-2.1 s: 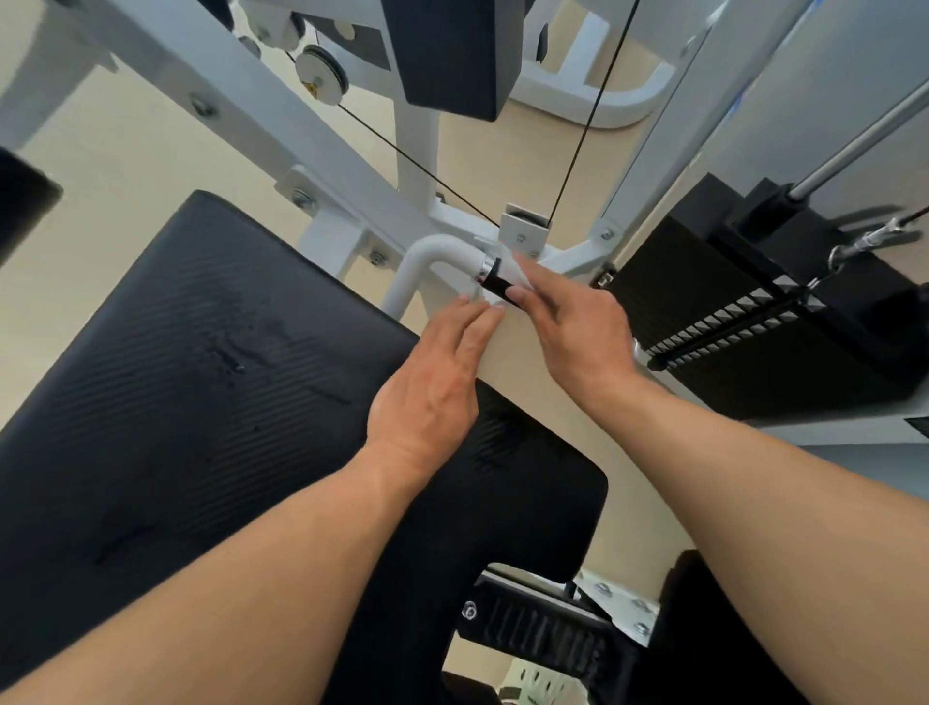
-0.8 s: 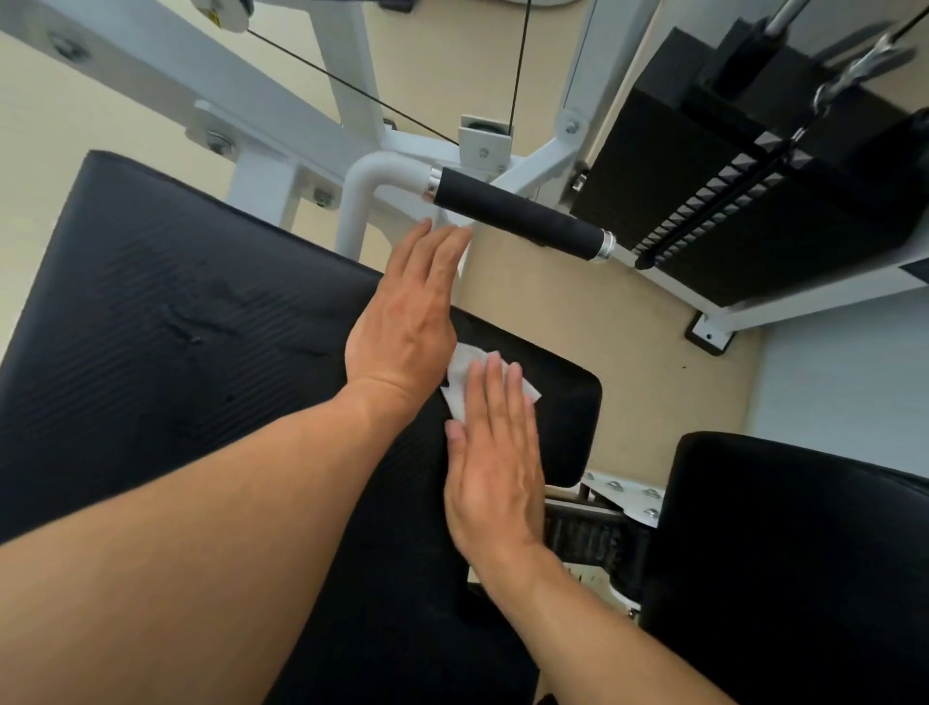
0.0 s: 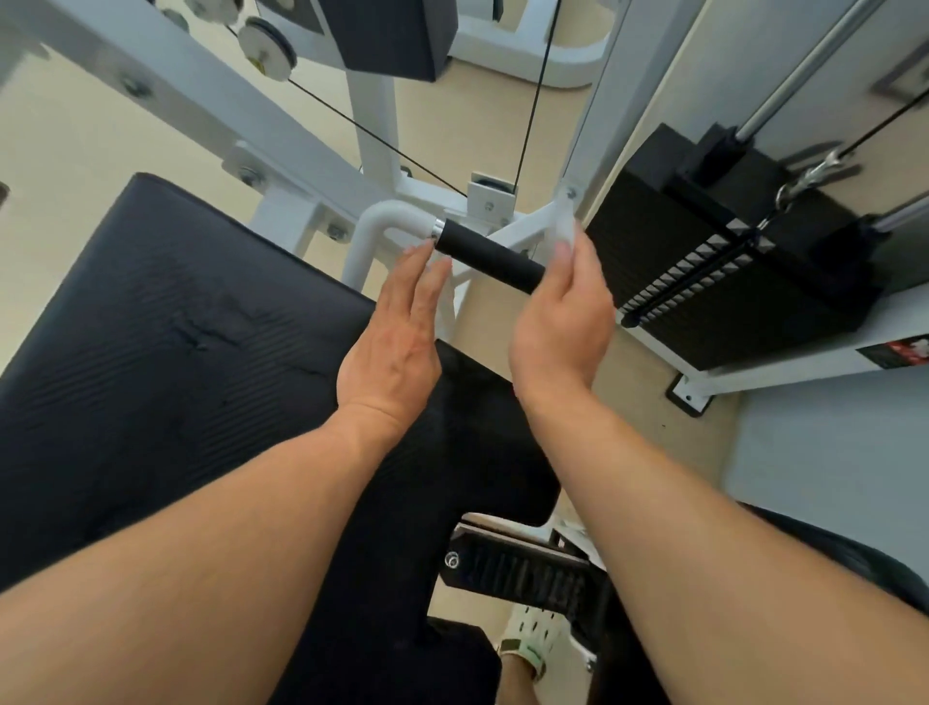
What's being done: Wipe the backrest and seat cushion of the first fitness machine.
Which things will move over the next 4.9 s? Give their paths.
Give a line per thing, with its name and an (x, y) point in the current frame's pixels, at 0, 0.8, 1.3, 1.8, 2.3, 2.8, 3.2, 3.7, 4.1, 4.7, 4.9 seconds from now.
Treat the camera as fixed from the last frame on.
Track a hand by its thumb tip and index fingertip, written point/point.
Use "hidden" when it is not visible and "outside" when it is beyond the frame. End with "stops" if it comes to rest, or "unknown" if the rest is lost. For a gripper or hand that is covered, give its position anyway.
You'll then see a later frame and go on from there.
white wet wipe: (562, 233) (512, 269) (416, 454) (350, 495) (283, 399) (249, 310) (290, 431) (155, 462) (294, 373) (275, 301) (370, 359)
crumpled white wipe: hidden hidden (318, 388) (257, 515) (239, 535) (143, 528) (107, 557) (78, 574) (216, 498) hidden hidden
left hand: (408, 330)/(436, 249) (405, 326)/(432, 239) (307, 401)/(273, 292) (246, 520)/(211, 419) (224, 538)/(198, 443) (133, 548)/(76, 437) (92, 581)/(30, 474) (70, 574)/outside (183, 504)/(162, 418) (196, 493)/(177, 410) (196, 492)/(195, 410)
right hand: (569, 247)/(562, 227) (546, 300)/(521, 250) (393, 513)/(388, 465) (320, 582)/(304, 516) (273, 442)/(258, 372) (222, 342)/(233, 267) (287, 473)/(275, 407) (173, 519)/(125, 460) (268, 413)/(282, 337) (275, 321)/(273, 250) (361, 387)/(374, 321)

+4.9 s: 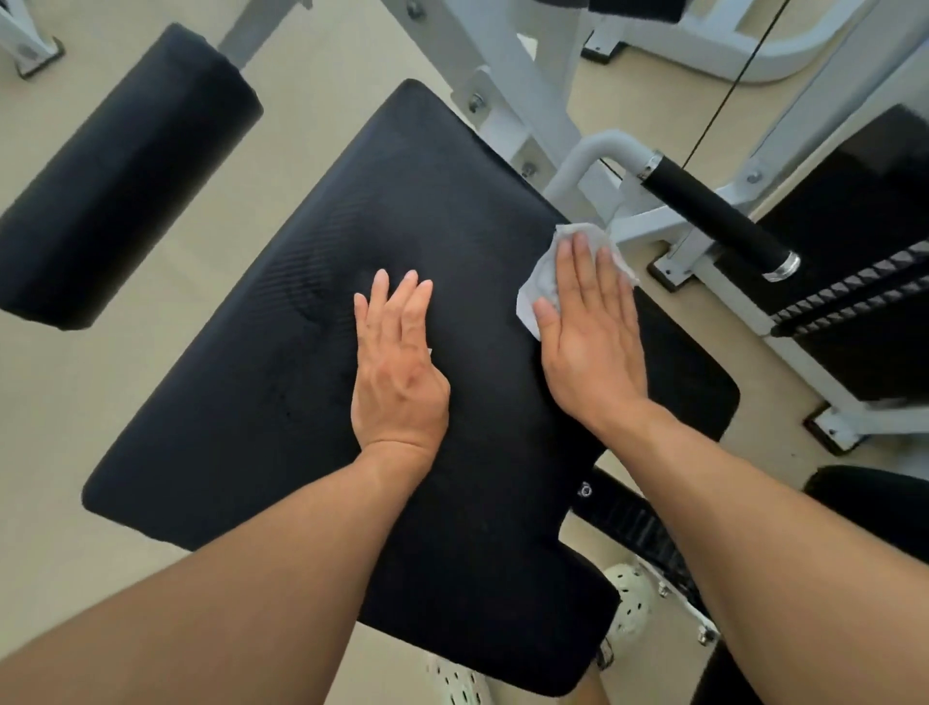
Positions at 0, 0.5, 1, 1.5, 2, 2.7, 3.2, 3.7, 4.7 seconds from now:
white wet wipe: (563, 273) (569, 381) (617, 354) (492, 397) (360, 469) (298, 412) (180, 483) (318, 402) (380, 535)
crumpled white wipe: hidden hidden hidden (351, 443) (220, 484) (118, 509) (77, 548) (140, 539) (292, 613)
left hand: (403, 350)/(415, 282) (400, 348)/(422, 283) (398, 348)/(425, 283) (337, 464)/(363, 381) (218, 487)/(221, 405) (119, 521)/(90, 423) (71, 553)/(52, 456) (155, 543)/(182, 500) (344, 511)/(360, 546)
right hand: (550, 297)/(574, 239) (532, 387)/(596, 348) (589, 358)/(654, 328) (455, 421)/(497, 354) (354, 517)/(338, 444) (278, 458)/(274, 383) (190, 542)/(163, 478) (312, 418)/(290, 384) (376, 522)/(347, 519)

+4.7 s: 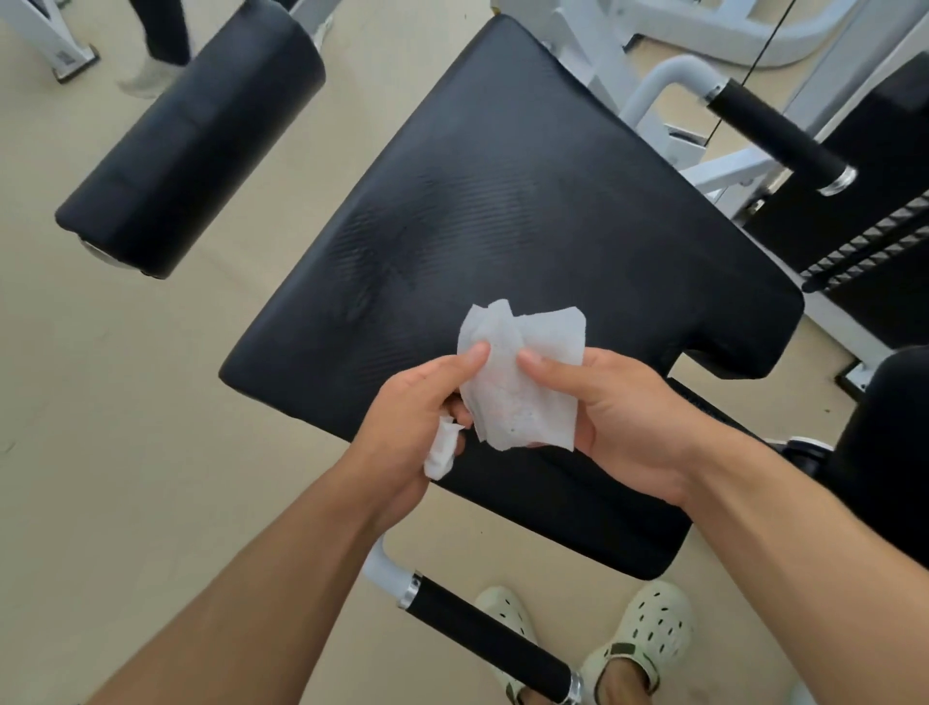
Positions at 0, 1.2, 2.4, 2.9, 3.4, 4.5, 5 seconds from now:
white wet wipe: (520, 375) (485, 341) (402, 192) (445, 157) (281, 361) (543, 441) (529, 471)
crumpled white wipe: (441, 448) (377, 379) hidden hidden (228, 419) hidden hidden
left hand: (491, 350)/(493, 397) (399, 359)/(395, 318) (353, 349)/(357, 273) (345, 358)/(351, 272) (230, 428)/(182, 326) (408, 504)/(463, 442) (410, 507)/(466, 442)
right hand: (522, 356)/(487, 365) (516, 347)/(509, 307) (401, 231)/(402, 169) (426, 194)/(446, 135) (299, 425)/(286, 356) (526, 490)/(539, 430) (570, 446)/(550, 436)

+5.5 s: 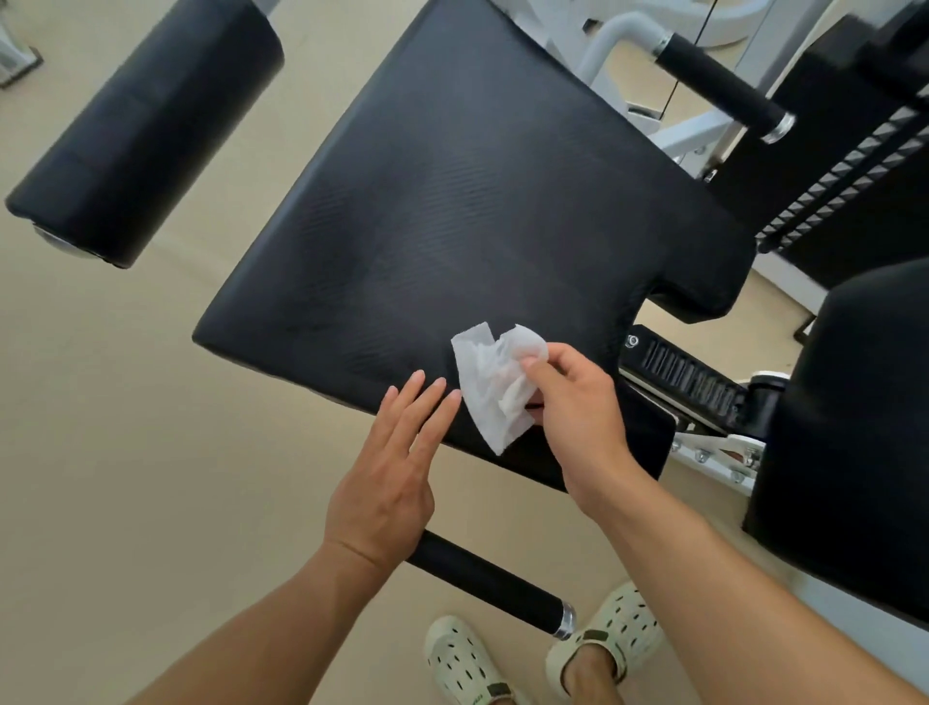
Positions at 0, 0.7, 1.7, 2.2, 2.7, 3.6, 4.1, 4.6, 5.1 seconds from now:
white wet wipe: (498, 381) (495, 325) (511, 307) (494, 258) (502, 287) (374, 214) (356, 168) (328, 177) (340, 169)
crumpled white wipe: hidden hidden (439, 429) (431, 367) (390, 333) (365, 321) (363, 322) (364, 321) (354, 378)
left hand: (397, 460)/(446, 388) (394, 438)/(441, 382) (495, 340)/(463, 331) (435, 306)/(401, 290) (413, 311)/(366, 237) (353, 323)/(322, 243) (350, 325)/(316, 242) (350, 328)/(316, 242) (337, 331)/(296, 242)
right hand: (527, 360)/(508, 363) (508, 314)/(509, 279) (556, 243)/(532, 249) (518, 249)/(517, 223) (491, 302)/(507, 242) (360, 244)/(356, 177) (342, 192)/(347, 129) (320, 215)/(317, 150) (326, 207)/(324, 145)

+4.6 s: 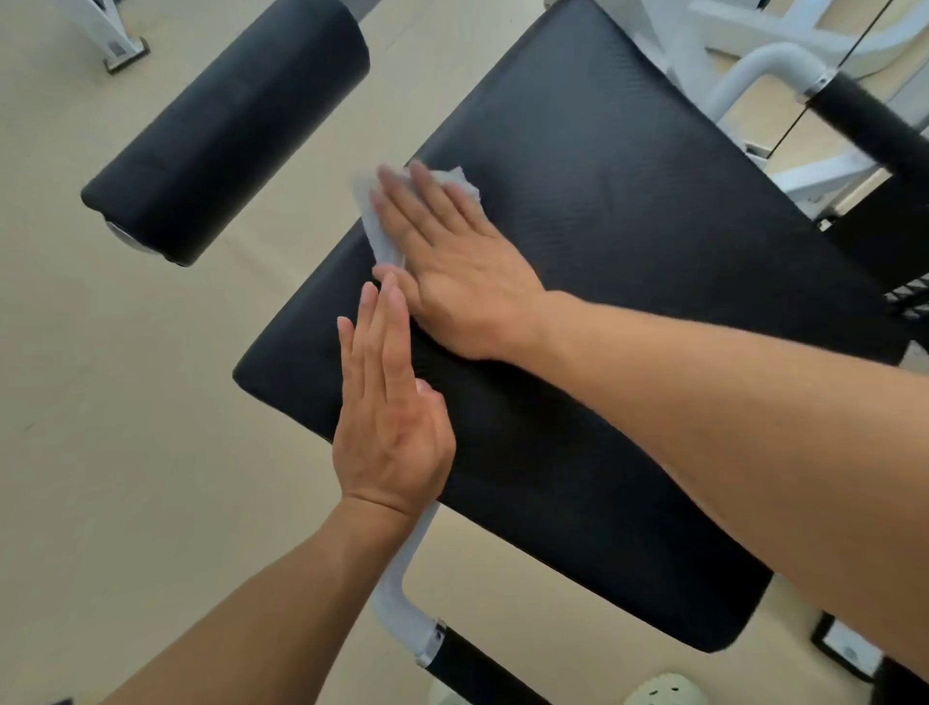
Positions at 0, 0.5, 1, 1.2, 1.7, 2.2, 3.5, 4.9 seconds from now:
white wet wipe: (404, 211) (417, 202) (452, 443) (454, 593) (578, 592) (564, 574) (460, 257) (586, 160)
crumpled white wipe: (422, 384) (403, 456) (381, 542) (371, 581) (440, 646) (468, 618) hidden hidden
left hand: (404, 386)/(381, 291) (389, 388)/(359, 289) (320, 525)/(345, 452) (358, 513)/(390, 478) (507, 539)/(497, 553) (529, 540)/(531, 540) (385, 357)/(372, 270) (389, 365)/(379, 264)
right hand: (389, 253)/(395, 179) (396, 244)/(403, 173) (452, 494)/(438, 429) (517, 522)/(457, 533) (591, 521)/(562, 523) (606, 498)/(579, 527) (443, 313)/(442, 234) (547, 176)/(591, 123)

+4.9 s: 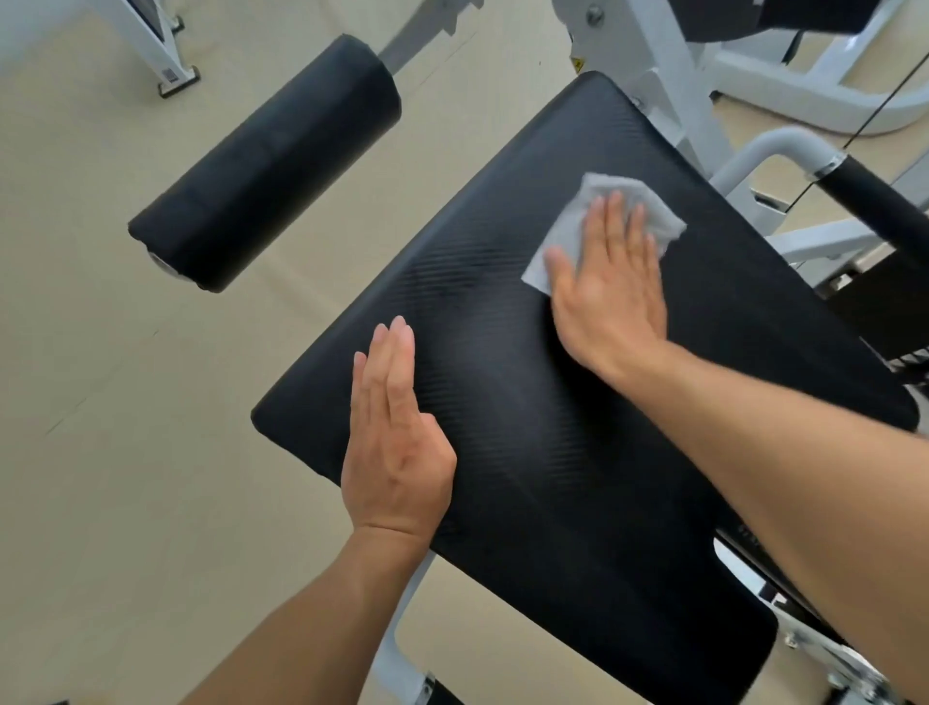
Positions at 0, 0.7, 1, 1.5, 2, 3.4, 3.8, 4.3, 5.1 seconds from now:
white wet wipe: (598, 230) (750, 243) (881, 392) (555, 522) (530, 471) (294, 417) (439, 622) (445, 689) outside
left hand: (398, 415)/(394, 326) (405, 419)/(411, 326) (405, 417)/(417, 333) (408, 471)/(447, 391) (391, 587)/(382, 505) (351, 528)/(325, 488) (324, 621)/(364, 555) (416, 602)/(450, 595) outside
right hand: (559, 244)/(604, 195) (725, 267)/(750, 225) (880, 403)/(922, 378) (547, 600)/(542, 530) (481, 545)/(498, 471) (339, 466)/(294, 423) (477, 692)/(467, 628) outside/(457, 654) outside

